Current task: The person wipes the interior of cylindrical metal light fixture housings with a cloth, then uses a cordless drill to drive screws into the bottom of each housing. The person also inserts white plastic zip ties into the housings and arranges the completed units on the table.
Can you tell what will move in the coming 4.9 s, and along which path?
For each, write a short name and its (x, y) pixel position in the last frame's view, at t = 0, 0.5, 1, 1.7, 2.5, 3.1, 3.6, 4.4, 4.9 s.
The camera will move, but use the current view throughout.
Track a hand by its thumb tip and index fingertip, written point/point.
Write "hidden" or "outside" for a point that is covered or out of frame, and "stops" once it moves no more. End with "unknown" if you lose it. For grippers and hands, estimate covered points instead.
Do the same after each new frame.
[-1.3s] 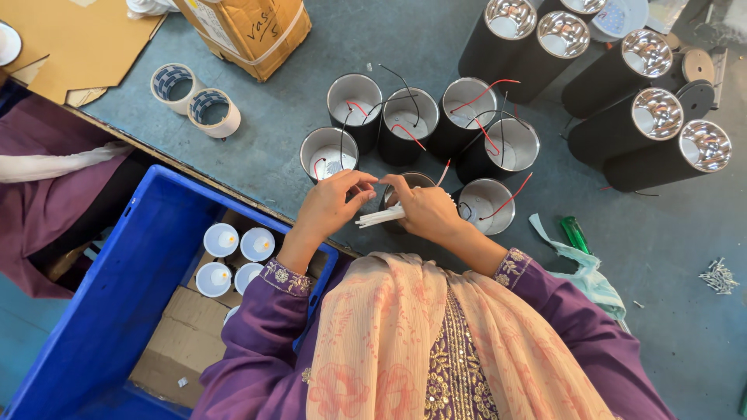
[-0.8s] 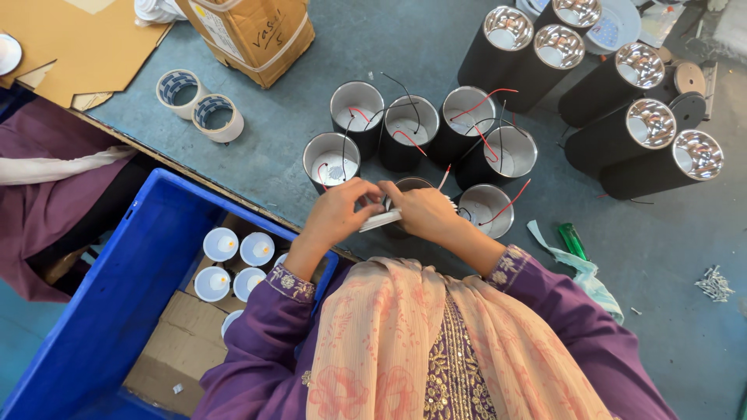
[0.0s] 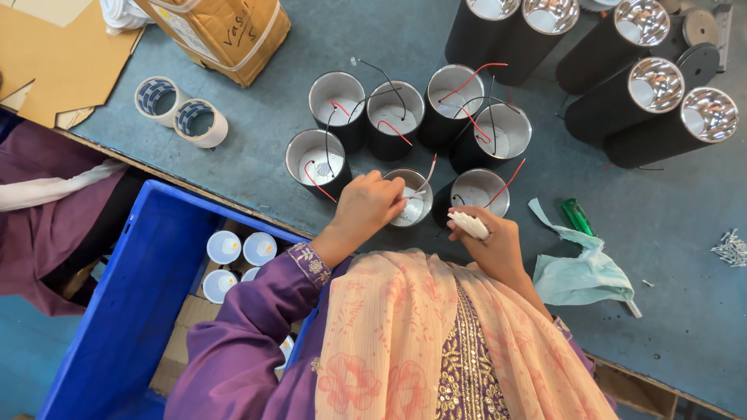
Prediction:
bundle of white plastic sleeves: (469, 225) (470, 225) (502, 236) (483, 234) (487, 236) (479, 212) (492, 214) (595, 223) (608, 218)
single white plastic sleeve: (390, 207) (395, 214) (353, 219) hidden hidden hidden hidden hidden hidden
single white plastic sleeve: hidden hidden hidden hidden hidden hidden (467, 206) (580, 202) (583, 193)
red lead wire: (505, 186) (505, 186) (505, 186) (505, 186) (505, 186) (505, 186) (505, 186) (511, 177) (536, 198)
left hand: (406, 203)/(395, 198) (400, 195)/(391, 194) (377, 209)/(386, 203) (383, 212)/(390, 204) (385, 211)/(390, 206) (472, 192)/(468, 183) (464, 187)/(458, 183) (502, 183)/(497, 177) (527, 200)/(531, 194)
right hand: (455, 228)/(453, 211) (454, 227)/(454, 210) (485, 236)/(485, 219) (469, 237)/(467, 219) (473, 238)/(472, 220) (454, 215)/(448, 219) (475, 206)/(460, 211) (600, 199)/(590, 197) (610, 192)/(600, 194)

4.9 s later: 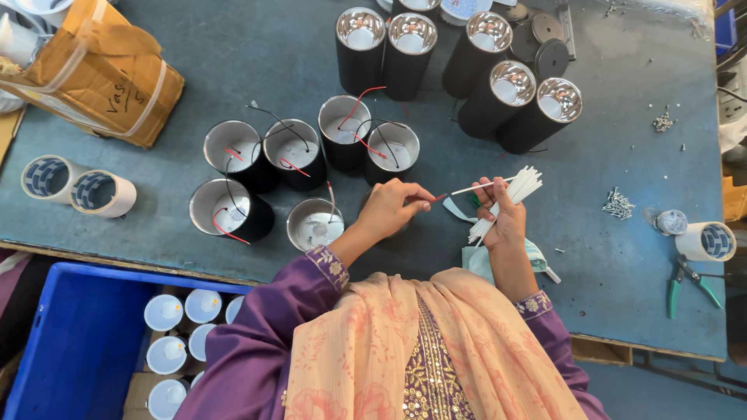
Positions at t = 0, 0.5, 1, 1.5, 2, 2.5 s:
bundle of white plastic sleeves: (505, 203) (506, 206) (503, 204) (503, 203) (518, 193) (498, 188)
single white plastic sleeve: (481, 186) (482, 194) (479, 191) (479, 190) (482, 191) (456, 193)
red lead wire: (437, 199) (440, 209) (440, 209) (438, 209) (437, 207) (422, 211)
left hand: (428, 204)/(431, 197) (436, 214)/(437, 210) (435, 214)/(438, 210) (434, 213)/(436, 209) (433, 210)/(436, 207) (426, 210)/(425, 197)
right hand: (501, 180)/(495, 183) (498, 186)/(495, 189) (495, 182)/(490, 186) (495, 182)/(491, 186) (489, 186)/(493, 180) (464, 184)/(466, 181)

